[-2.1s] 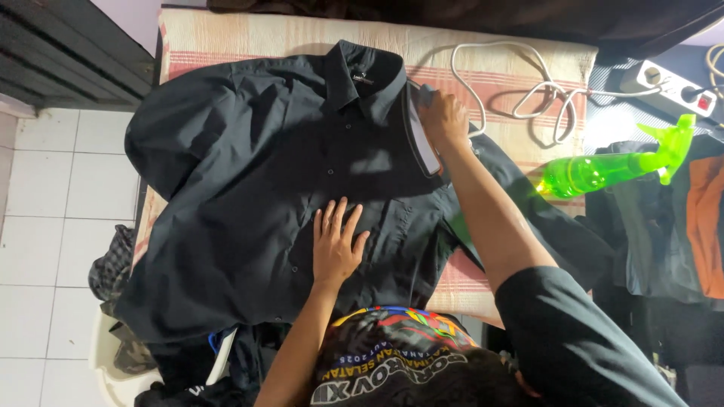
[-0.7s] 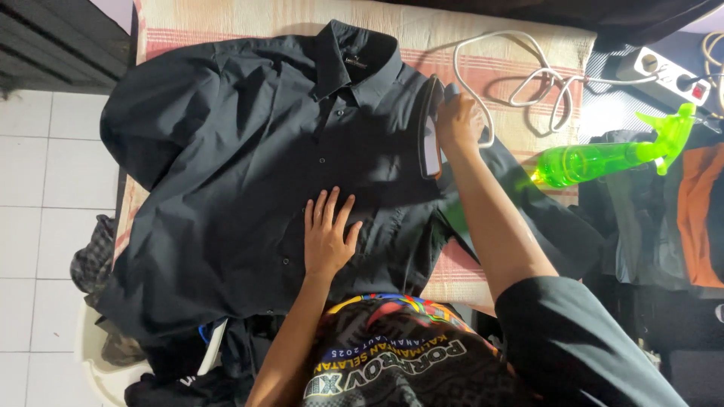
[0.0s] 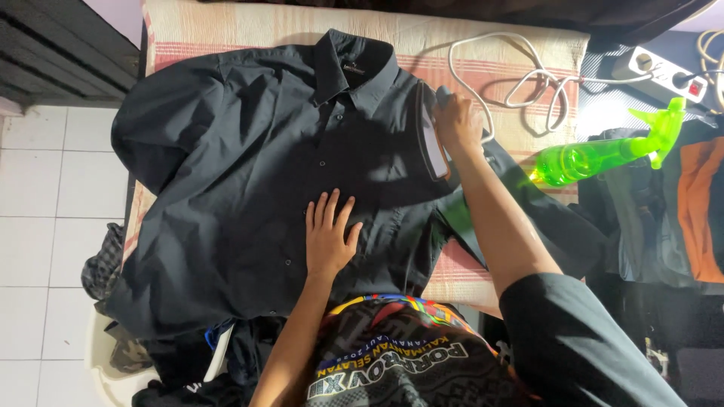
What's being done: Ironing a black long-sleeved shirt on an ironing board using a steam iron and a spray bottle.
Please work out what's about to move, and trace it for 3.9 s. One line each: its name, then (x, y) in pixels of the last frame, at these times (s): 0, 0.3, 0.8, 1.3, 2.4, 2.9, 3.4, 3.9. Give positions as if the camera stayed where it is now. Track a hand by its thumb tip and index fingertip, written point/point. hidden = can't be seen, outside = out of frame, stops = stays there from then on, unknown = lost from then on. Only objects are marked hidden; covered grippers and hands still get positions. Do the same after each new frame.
grey and white corded iron: (439, 133) (438, 125) (426, 135) (405, 133) (412, 130) (412, 124) (410, 103) (418, 156)
right hand: (434, 109)/(454, 104) (431, 100)/(451, 100) (415, 124)/(436, 112) (383, 119)/(406, 106) (407, 113)/(424, 106) (399, 101)/(418, 93) (405, 85)/(424, 74) (408, 141)/(428, 133)

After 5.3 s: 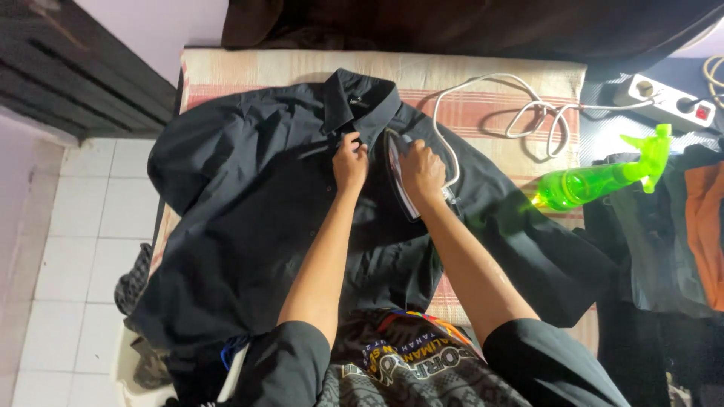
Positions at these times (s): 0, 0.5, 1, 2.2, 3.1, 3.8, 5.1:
grey and white corded iron: (409, 173) (412, 168) (403, 155) (421, 168) (401, 181) (387, 167) (389, 167)
left hand: (363, 146)/(359, 136) (367, 122)/(367, 106) (360, 160)/(366, 142) (369, 241)/(355, 215) stops
right hand: (403, 155)/(416, 156) (406, 151)/(419, 149) (396, 132)/(410, 131) (414, 148)/(432, 146) (389, 165)/(406, 157) (370, 152)/(390, 140) (375, 153)/(391, 144)

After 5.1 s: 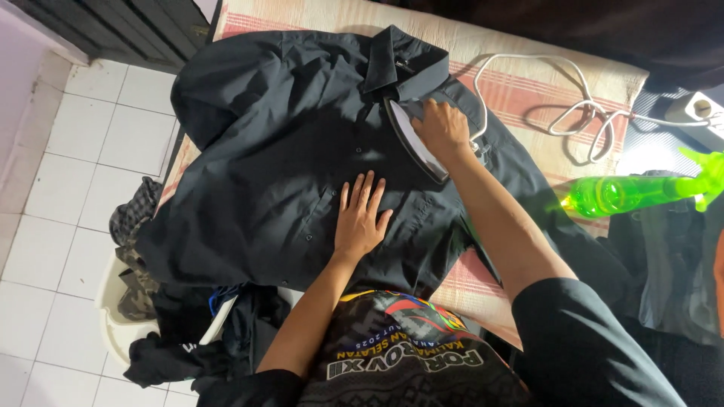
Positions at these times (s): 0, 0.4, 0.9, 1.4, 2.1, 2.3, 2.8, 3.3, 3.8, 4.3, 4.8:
grey and white corded iron: (424, 139) (424, 141) (423, 140) (428, 142) (451, 139) (453, 127) (456, 121) (459, 129) (463, 134) (459, 131) (459, 129)
right hand: (413, 121)/(431, 114) (413, 121)/(431, 116) (405, 119)/(427, 112) (422, 126)/(437, 118) (456, 113)/(465, 121) (460, 101)/(468, 108) (461, 91)/(466, 97) (468, 103)/(483, 108) (461, 111)/(482, 109) (455, 106)/(476, 105) (459, 107)/(480, 103)

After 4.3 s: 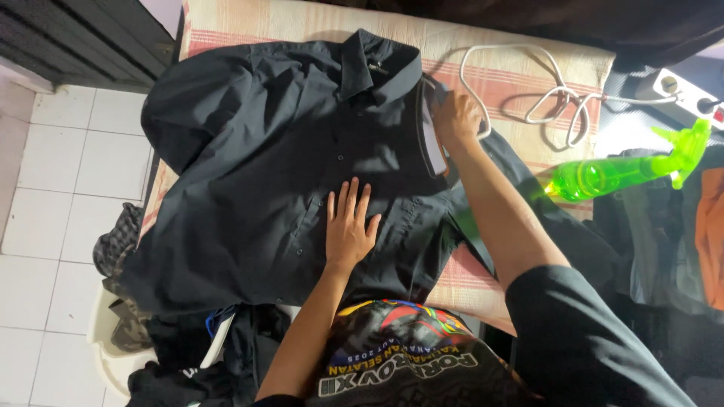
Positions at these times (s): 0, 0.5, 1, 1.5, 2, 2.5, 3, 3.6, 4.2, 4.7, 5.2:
grey and white corded iron: (439, 129) (439, 126) (443, 150) (418, 147) (419, 145) (426, 141) (425, 150) (427, 146) (402, 155) (423, 164) (422, 163)
right hand: (433, 105)/(453, 101) (437, 105)/(457, 99) (438, 132)/(455, 128) (403, 131)/(424, 126) (407, 124)/(424, 122) (417, 119)/(433, 119) (424, 144)/(439, 120) (428, 157)/(446, 130) (384, 145)/(412, 136) (409, 148)/(441, 146) (408, 141)/(434, 153)

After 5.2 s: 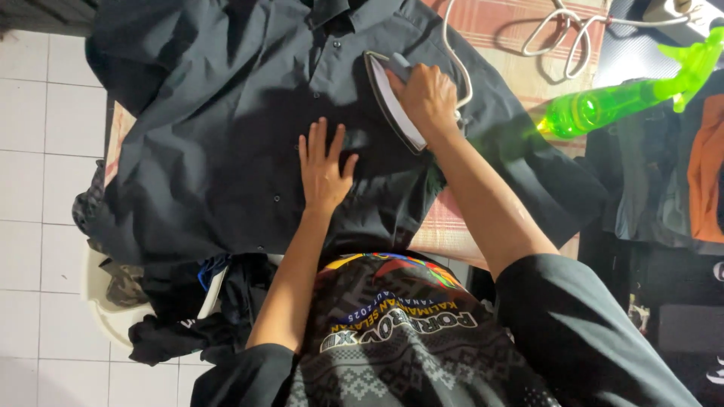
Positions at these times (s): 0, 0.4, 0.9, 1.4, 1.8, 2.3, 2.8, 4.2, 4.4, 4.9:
grey and white corded iron: (405, 101) (401, 94) (401, 107) (401, 107) (396, 98) (383, 162) (401, 186) (352, 170) (326, 176) (334, 150)
left hand: (355, 153)/(343, 127) (347, 167)/(340, 147) (360, 214)/(371, 181) (352, 226)/(367, 187) (334, 201)/(342, 170) (317, 195)/(326, 165) (318, 194)/(325, 164) (296, 177)/(302, 161) (279, 171)/(284, 161) (275, 176)/(267, 170)
right hand: (387, 72)/(417, 87) (409, 97)/(415, 94) (424, 221)/(423, 229) (405, 237)/(422, 252) (397, 97)/(413, 68) (394, 152)/(409, 104) (416, 182)/(431, 151) (366, 137)/(378, 139) (333, 169)/(338, 138) (346, 142)/(346, 108)

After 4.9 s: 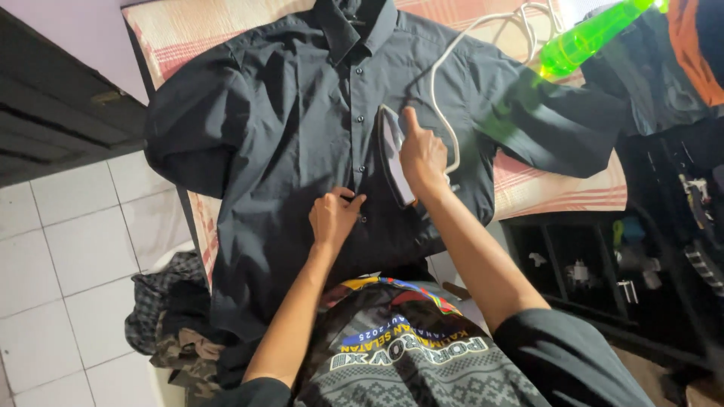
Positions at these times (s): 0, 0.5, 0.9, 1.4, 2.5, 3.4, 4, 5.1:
grey and white corded iron: (403, 157) (398, 133) (395, 158) (407, 139) (430, 109) (422, 96) (437, 81) (406, 126)
right hand: (416, 143)/(406, 116) (412, 116)/(401, 82) (401, 152)/(397, 111) (415, 121)/(411, 90) (447, 93)/(438, 74) (434, 76)/(418, 45) (436, 55)/(416, 31) (407, 113)/(385, 87)

